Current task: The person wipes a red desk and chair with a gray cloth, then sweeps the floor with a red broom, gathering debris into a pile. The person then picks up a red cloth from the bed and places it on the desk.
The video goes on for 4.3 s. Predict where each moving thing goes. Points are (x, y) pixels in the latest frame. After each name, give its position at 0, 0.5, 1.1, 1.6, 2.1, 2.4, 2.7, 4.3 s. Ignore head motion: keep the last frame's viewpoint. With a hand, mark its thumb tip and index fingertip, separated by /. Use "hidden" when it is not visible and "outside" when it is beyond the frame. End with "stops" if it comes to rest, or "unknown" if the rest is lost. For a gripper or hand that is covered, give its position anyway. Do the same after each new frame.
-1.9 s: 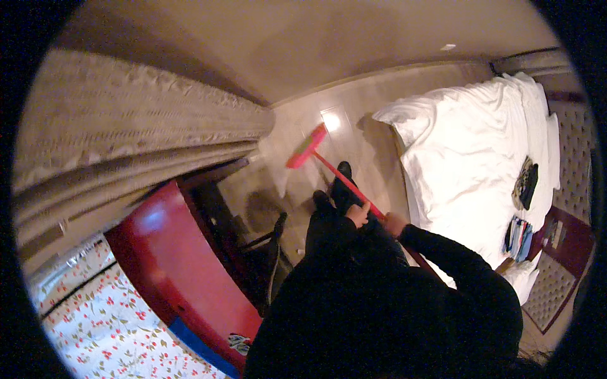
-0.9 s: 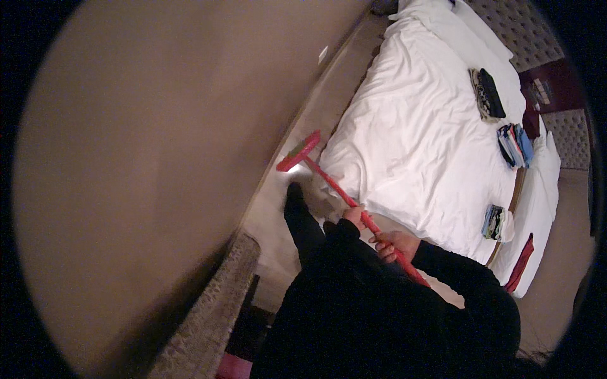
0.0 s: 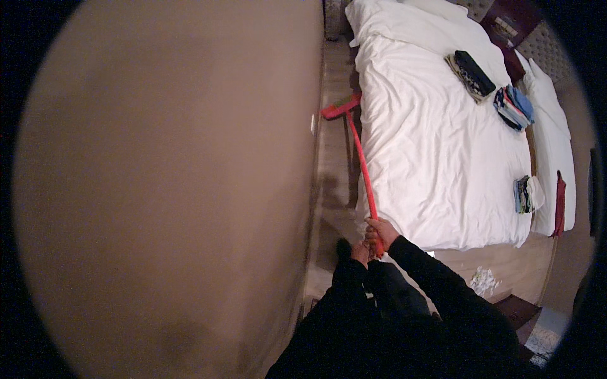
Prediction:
red broom: (364, 171) (365, 157) (350, 53) (353, 83) (362, 156) (364, 210) (361, 246) (400, 321)
left hand: (369, 235)/(373, 239) (364, 243)/(367, 248) (328, 226)/(335, 232) (345, 214)/(347, 218) (347, 211)/(348, 215) (360, 229)/(358, 227) (368, 260)/(364, 256) (394, 311)/(390, 303)
right hand: (368, 223)/(369, 226) (364, 208)/(366, 211) (345, 81)/(344, 86) (350, 115)/(350, 122) (353, 202)/(354, 211) (354, 267)/(353, 275) (357, 309)/(357, 315) outside/(440, 368)

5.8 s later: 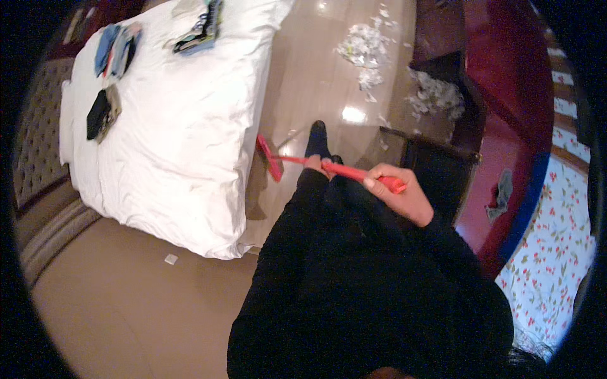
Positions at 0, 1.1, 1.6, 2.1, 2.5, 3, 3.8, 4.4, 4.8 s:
red broom: (318, 164) (377, 56) (388, 22) outside outside outside outside outside outside
left hand: (320, 154)/(319, 159) (362, 71)/(362, 72) (389, 49)/(389, 52) (358, 4)/(361, 7) outside outside outside outside outside
right hand: (368, 183)/(369, 185) (454, 76)/(452, 83) (464, 40)/(466, 45) outside outside outside unknown

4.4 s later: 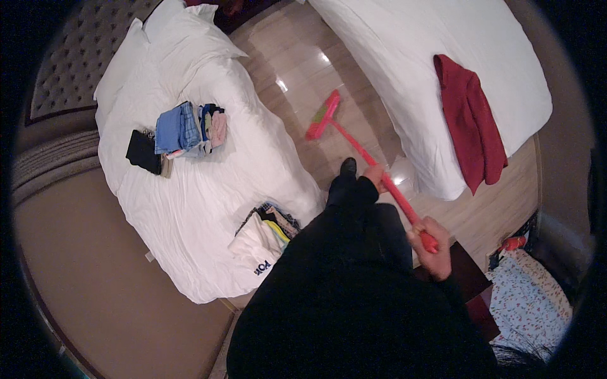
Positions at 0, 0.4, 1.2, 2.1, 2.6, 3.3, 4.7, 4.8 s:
red broom: (371, 162) (335, 116) (303, 37) (275, 17) outside (311, 46) (349, 131) (344, 119)
left hand: (381, 165)/(382, 168) (350, 120)/(351, 125) (322, 52)/(323, 55) (301, 47)/(298, 46) (305, 12)/(308, 17) (320, 72)/(319, 80) (340, 153)/(336, 155) (335, 141)/(332, 143)
right hand: (409, 234)/(416, 236) (387, 162)/(394, 163) (348, 32)/(354, 35) (279, 9)/(283, 10) outside/(286, 1) (306, 87)/(307, 92) (314, 210)/(308, 215) (321, 196)/(317, 201)

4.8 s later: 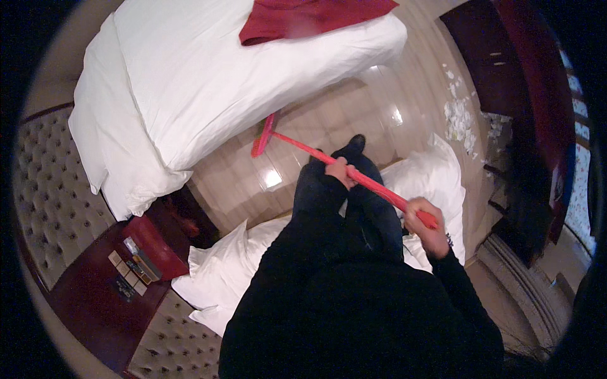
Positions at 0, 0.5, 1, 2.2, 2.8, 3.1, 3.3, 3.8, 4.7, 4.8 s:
red broom: (327, 160) (425, 128) (446, 124) (471, 62) (479, 28) (463, 13) (479, 14) outside outside outside
left hand: (345, 160)/(347, 163) (422, 139)/(422, 144) (432, 137)/(431, 140) (458, 82)/(459, 85) (469, 48)/(469, 51) (446, 31)/(450, 32) (470, 35)/(470, 38) (429, 2)/(431, 2) outside outside
right hand: (406, 216)/(408, 219) (486, 191)/(486, 196) (502, 179)/(501, 183) (531, 110)/(532, 115) (539, 65)/(541, 68) (517, 34)/(518, 37) (533, 37)/(535, 40) outside unknown

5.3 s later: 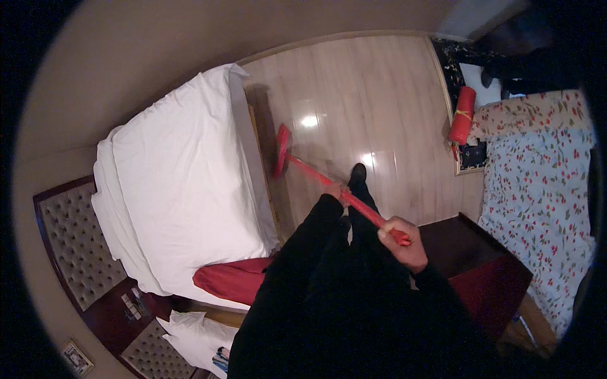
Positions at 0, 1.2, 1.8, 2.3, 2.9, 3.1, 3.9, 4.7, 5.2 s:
red broom: (328, 183) (343, 73) (266, 40) (242, 49) (169, 85) (173, 84) (155, 94) (193, 79) (186, 68)
left hand: (341, 180)/(345, 185) (379, 97)/(382, 103) (306, 51)/(310, 56) (290, 48)/(288, 54) (190, 76)/(197, 75) (197, 75)/(202, 76) (172, 87)/(176, 85) (226, 66)/(233, 67) (211, 55)/(213, 55)
right hand: (383, 236)/(389, 237) (386, 100)/(394, 108) (319, 2)/(323, 11) (285, 3)/(285, 14) (183, 71)/(185, 69) (183, 67)/(186, 67) (166, 81)/(168, 81) (209, 44)/(213, 44) (216, 30)/(221, 29)

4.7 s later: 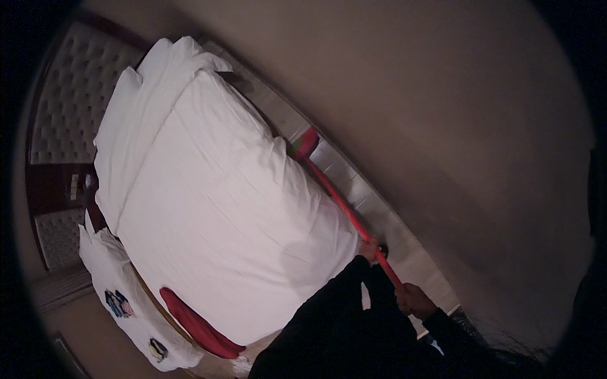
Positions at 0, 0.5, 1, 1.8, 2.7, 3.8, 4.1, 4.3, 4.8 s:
red broom: (345, 208) (358, 211) (332, 174) (223, 65) (237, 84) (252, 95) (273, 107) (265, 101) (306, 144)
left hand: (373, 233)/(374, 237) (382, 223)/(384, 227) (363, 187)/(364, 189) (250, 105)/(254, 107) (262, 99)/(268, 102) (277, 104)/(277, 112) (310, 117)/(312, 124) (293, 112)/(295, 117) (327, 159)/(326, 160)
right hand: (396, 291)/(396, 291) (414, 284)/(416, 281) (396, 243)/(398, 242) (246, 89)/(250, 90) (259, 104)/(260, 110) (276, 115)/(278, 119) (319, 136)/(321, 141) (303, 128)/(304, 136) (345, 180)/(344, 189)

